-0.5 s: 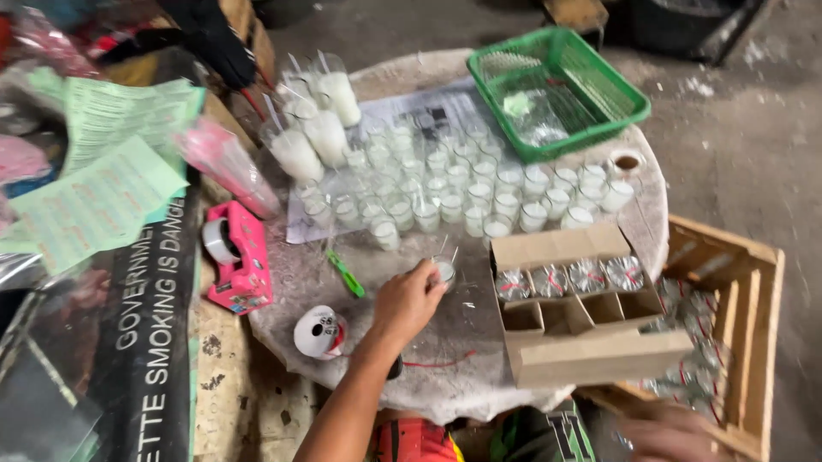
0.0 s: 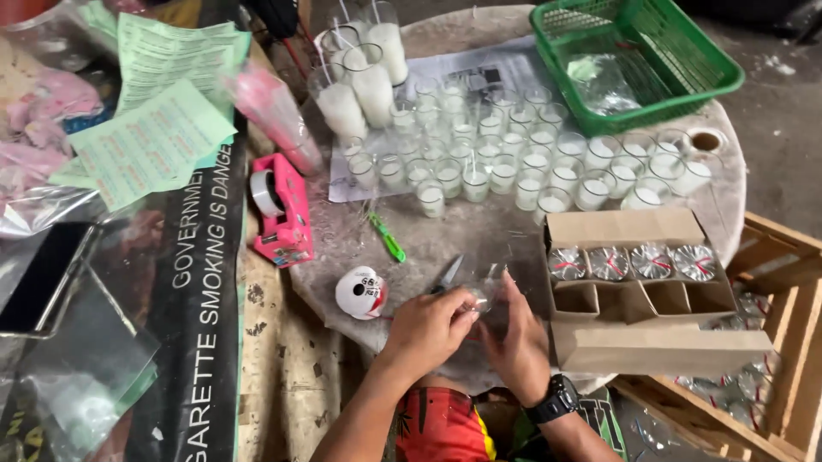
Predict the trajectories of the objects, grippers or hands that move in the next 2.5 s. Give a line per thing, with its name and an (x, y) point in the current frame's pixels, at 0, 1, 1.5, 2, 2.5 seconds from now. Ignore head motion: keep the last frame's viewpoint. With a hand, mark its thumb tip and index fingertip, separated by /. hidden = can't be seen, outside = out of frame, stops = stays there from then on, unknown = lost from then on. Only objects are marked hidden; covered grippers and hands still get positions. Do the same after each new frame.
left hand: (473, 313)/(473, 307) (370, 221)/(362, 219) (375, 243)/(378, 250) (389, 360)/(384, 353) (472, 385)/(465, 359)
right hand: (483, 325)/(506, 278) (474, 315)/(492, 275) (486, 330)/(515, 289) (510, 388)/(501, 394) (486, 388)/(488, 386)

